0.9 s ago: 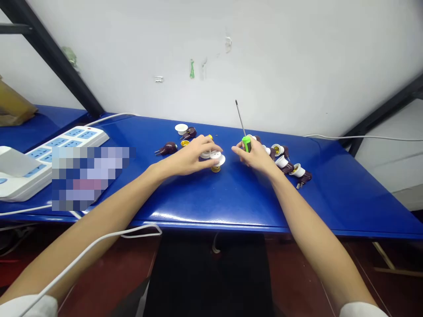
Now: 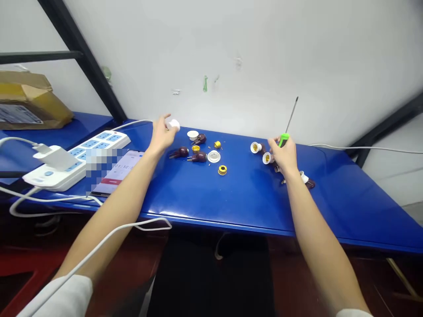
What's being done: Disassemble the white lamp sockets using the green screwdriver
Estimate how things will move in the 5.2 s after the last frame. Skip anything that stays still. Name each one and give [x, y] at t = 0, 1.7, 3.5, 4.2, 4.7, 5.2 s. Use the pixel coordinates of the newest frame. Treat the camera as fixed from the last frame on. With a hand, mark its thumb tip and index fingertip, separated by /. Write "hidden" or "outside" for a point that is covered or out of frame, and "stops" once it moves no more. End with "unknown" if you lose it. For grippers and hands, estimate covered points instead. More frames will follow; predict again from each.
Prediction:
green-handled screwdriver: [285, 137] [266, 135] [256, 144] [255, 145] [253, 147] [246, 150]
white socket shell: [173, 125] [160, 145] stops
white lamp socket with brown plug base: [256, 148] [240, 145] [204, 129] [207, 135] stops
left hand: [176, 130]/[171, 118] [227, 146]/[229, 139] [201, 124]/[207, 127] [207, 127]/[209, 130] [208, 129]/[209, 129] [206, 131]/[212, 129]
right hand: [268, 138]/[275, 140] [244, 138]/[256, 143] [252, 153]/[256, 150] [253, 154]/[254, 151] [247, 154]/[251, 152] [243, 151]/[242, 153]

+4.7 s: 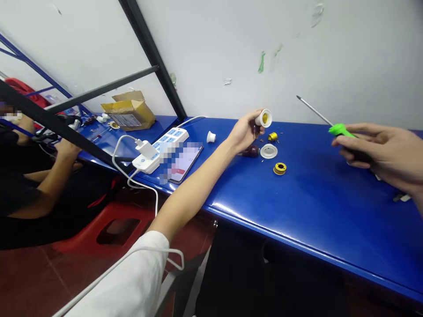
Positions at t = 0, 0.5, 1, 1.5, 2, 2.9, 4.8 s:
green-handled screwdriver: [338, 130] [326, 135] [311, 135] [311, 136] [308, 135] [308, 137] hidden
left hand: [262, 112]/[265, 111] [261, 114]/[268, 110] [264, 114]/[272, 111] [266, 114]/[274, 111] [266, 113]/[273, 111] [271, 114]/[275, 113] unknown
right hand: [325, 141]/[330, 139] [324, 137]/[317, 141] [311, 140]/[301, 138] [311, 140]/[300, 137] [314, 138]/[302, 136] [314, 138]/[302, 140] unknown

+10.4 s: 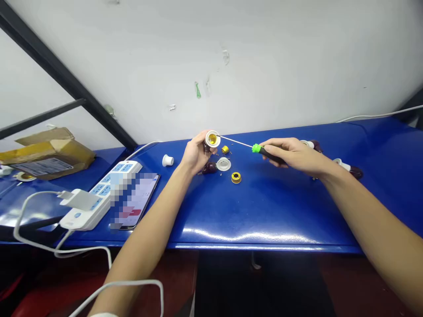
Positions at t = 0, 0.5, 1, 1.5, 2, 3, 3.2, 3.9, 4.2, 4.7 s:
green-handled screwdriver: [256, 149] [250, 148] [249, 150] [249, 151] [250, 156] [257, 159] [258, 156] [250, 155] stops
white lamp socket with brown plug base: [212, 139] [209, 141] [213, 144] [215, 145] [218, 141] [223, 146] [223, 145] [211, 143] [211, 145] [214, 146]
left hand: [211, 133]/[213, 137] [208, 136]/[212, 135] [212, 136]/[216, 138] [215, 137]/[218, 139] [219, 134]/[220, 135] [228, 141]/[227, 140] [225, 137]/[225, 139] [209, 136]/[213, 136] [210, 137]/[215, 137] [212, 138]/[216, 138]
right hand: [259, 148]/[258, 158] [257, 147]/[247, 150] [256, 149]/[246, 151] [256, 150]/[246, 152] [254, 162]/[251, 158] [255, 166]/[252, 158] [257, 162]/[253, 157] [249, 159]/[243, 155] stops

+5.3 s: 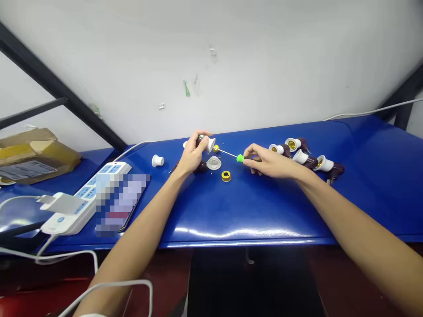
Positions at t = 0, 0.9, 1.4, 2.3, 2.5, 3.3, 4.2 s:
white lamp socket with brown plug base: [208, 144] [209, 143] [213, 145] [213, 145] [214, 146] [210, 145] [198, 146]
left hand: [212, 137]/[211, 137] [213, 137]/[213, 138] [216, 140]/[215, 139] [214, 140]/[216, 139] [216, 140]/[217, 140] [213, 137]/[215, 139] [197, 138]/[203, 137]
right hand: [241, 161]/[243, 160] [245, 160]/[244, 160] [242, 164]/[244, 159] [245, 162]/[244, 163] [245, 163]/[243, 156] [243, 162]/[236, 158] [237, 161]/[233, 159]

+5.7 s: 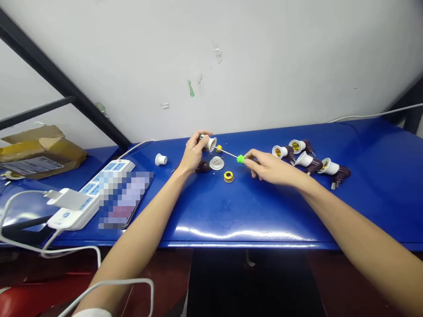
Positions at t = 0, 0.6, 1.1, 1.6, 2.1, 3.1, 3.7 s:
green-handled screwdriver: [241, 159] [243, 159] [247, 159] [245, 161] [247, 156] [246, 149] [253, 141]
white lamp socket with brown plug base: [210, 144] [212, 144] [215, 144] [215, 144] [215, 144] [199, 140] [207, 144]
left hand: [210, 136]/[212, 137] [212, 137]/[215, 138] [214, 137]/[217, 138] [216, 137]/[218, 138] [216, 136]/[217, 137] [195, 134]/[202, 134] [212, 143]/[215, 138]
right hand: [242, 159]/[243, 166] [243, 163]/[245, 168] [243, 166]/[245, 162] [244, 167]/[243, 166] [247, 163]/[242, 162] [244, 148]/[243, 152] [251, 140]/[250, 144]

